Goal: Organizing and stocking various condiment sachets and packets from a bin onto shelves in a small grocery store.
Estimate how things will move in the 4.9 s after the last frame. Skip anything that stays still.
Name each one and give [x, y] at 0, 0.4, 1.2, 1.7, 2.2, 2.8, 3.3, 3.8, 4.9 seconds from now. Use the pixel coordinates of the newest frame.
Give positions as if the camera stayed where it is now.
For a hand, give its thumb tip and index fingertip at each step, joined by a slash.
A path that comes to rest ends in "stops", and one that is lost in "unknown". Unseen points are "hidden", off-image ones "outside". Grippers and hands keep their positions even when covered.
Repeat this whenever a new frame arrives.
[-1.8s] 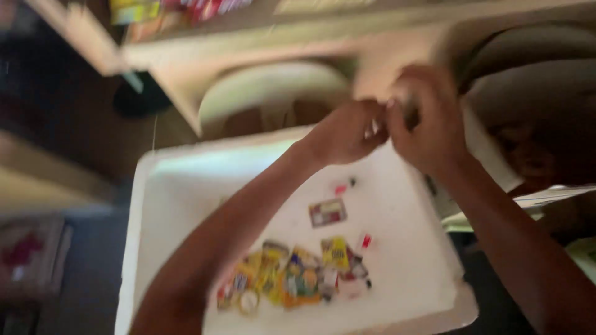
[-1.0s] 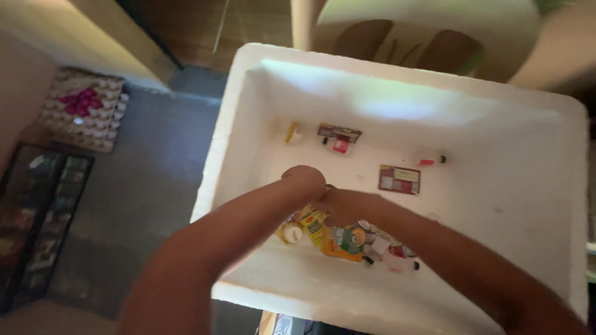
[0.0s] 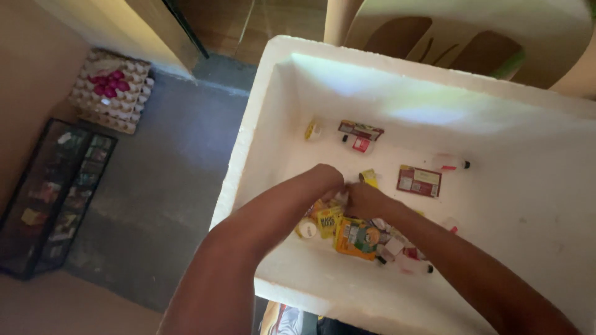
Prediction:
yellow seasoning sachet with red back: [335, 199] [338, 198] hidden hidden hidden hidden outside outside hidden
left hand: [322, 211]/[329, 201] [334, 195]/[340, 187] unknown

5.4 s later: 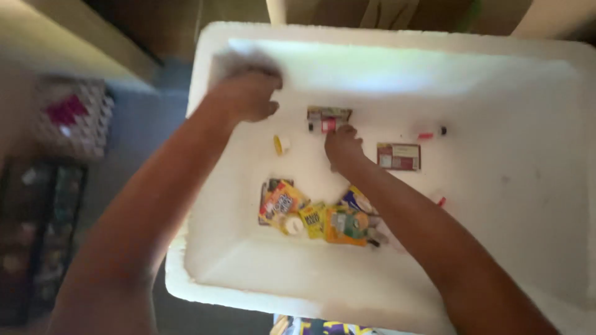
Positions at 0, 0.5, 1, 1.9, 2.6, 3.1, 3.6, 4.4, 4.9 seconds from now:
Cheez Whiz twin pack: [282, 202] [282, 202] [285, 213] [336, 250] hidden hidden hidden hidden hidden
left hand: [277, 120]/[280, 99] [287, 135]/[293, 118] [295, 223]/[267, 194] [324, 225]/[311, 200] unknown
right hand: [340, 179]/[342, 157] [338, 184]/[345, 150] [312, 211]/[316, 187] [372, 241]/[369, 227] unknown

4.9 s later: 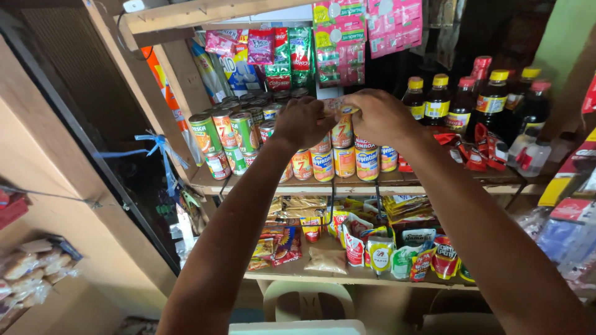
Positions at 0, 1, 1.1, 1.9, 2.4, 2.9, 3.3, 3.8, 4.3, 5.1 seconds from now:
orange and green Tang sachet: outside outside outside outside outside outside [291, 321] outside [309, 306] [358, 124]
left hand: [338, 120]/[320, 113] [291, 319]/[291, 308] outside outside outside outside [278, 330]/[264, 303] outside [300, 302]/[300, 286] [339, 131]/[348, 114]
right hand: [358, 116]/[343, 101] [345, 303]/[340, 299] outside outside outside outside [317, 333]/[320, 310] [327, 324]/[323, 312] [336, 313]/[348, 266] [366, 131]/[367, 113]

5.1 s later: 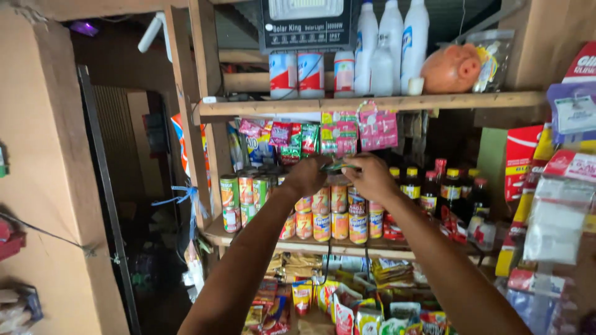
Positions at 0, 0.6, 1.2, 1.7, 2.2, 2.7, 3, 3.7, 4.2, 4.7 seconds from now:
orange and green Tang sachet: [337, 166] [337, 179] hidden hidden hidden hidden hidden hidden hidden hidden
left hand: [323, 172]/[330, 159] [331, 182]/[327, 182] [300, 274]/[304, 267] outside outside outside outside outside outside outside
right hand: [343, 171]/[344, 159] [344, 183]/[346, 179] [346, 253]/[340, 247] outside outside outside outside outside outside outside/[287, 329]

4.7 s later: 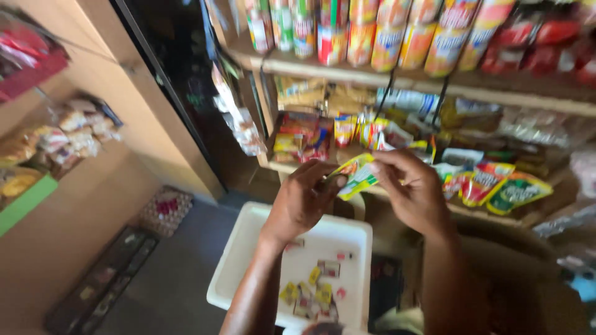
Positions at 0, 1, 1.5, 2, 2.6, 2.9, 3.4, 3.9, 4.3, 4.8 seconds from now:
green and yellow seasoning sachet: [356, 176] outside outside hidden hidden hidden hidden hidden hidden hidden
yellow and black sauce sachet with maroon back: [267, 279] [267, 279] [267, 279] [267, 279] [267, 279] [267, 279] [272, 283] [278, 286] [279, 270] [288, 188]
left hand: [340, 178]/[335, 164] outside outside [353, 175]/[361, 169] [283, 286]/[285, 282] [272, 282]/[271, 281] [270, 287]/[263, 291] [274, 287]/[263, 287] [273, 272]/[269, 273] [265, 190]/[266, 185]
right hand: [375, 168]/[375, 156] outside outside [402, 185]/[396, 175] [315, 298]/[313, 295] [293, 285]/[294, 282] [285, 287]/[287, 278] [288, 287]/[292, 287] [290, 269]/[293, 270] [315, 198]/[319, 181]

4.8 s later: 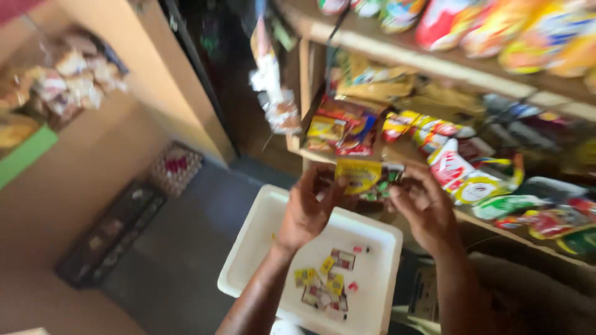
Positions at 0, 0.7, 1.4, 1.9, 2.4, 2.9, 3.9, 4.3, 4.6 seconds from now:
yellow and black sauce sachet with maroon back: [369, 180] outside hidden hidden outside hidden hidden hidden hidden
maroon and yellow sauce sachet: [272, 246] [272, 246] [272, 246] [272, 246] [272, 246] [272, 246] [272, 246] [280, 258] [285, 259]
left hand: [342, 181]/[339, 173] [570, 254]/outside unknown
right hand: [395, 195]/[402, 173] outside unknown

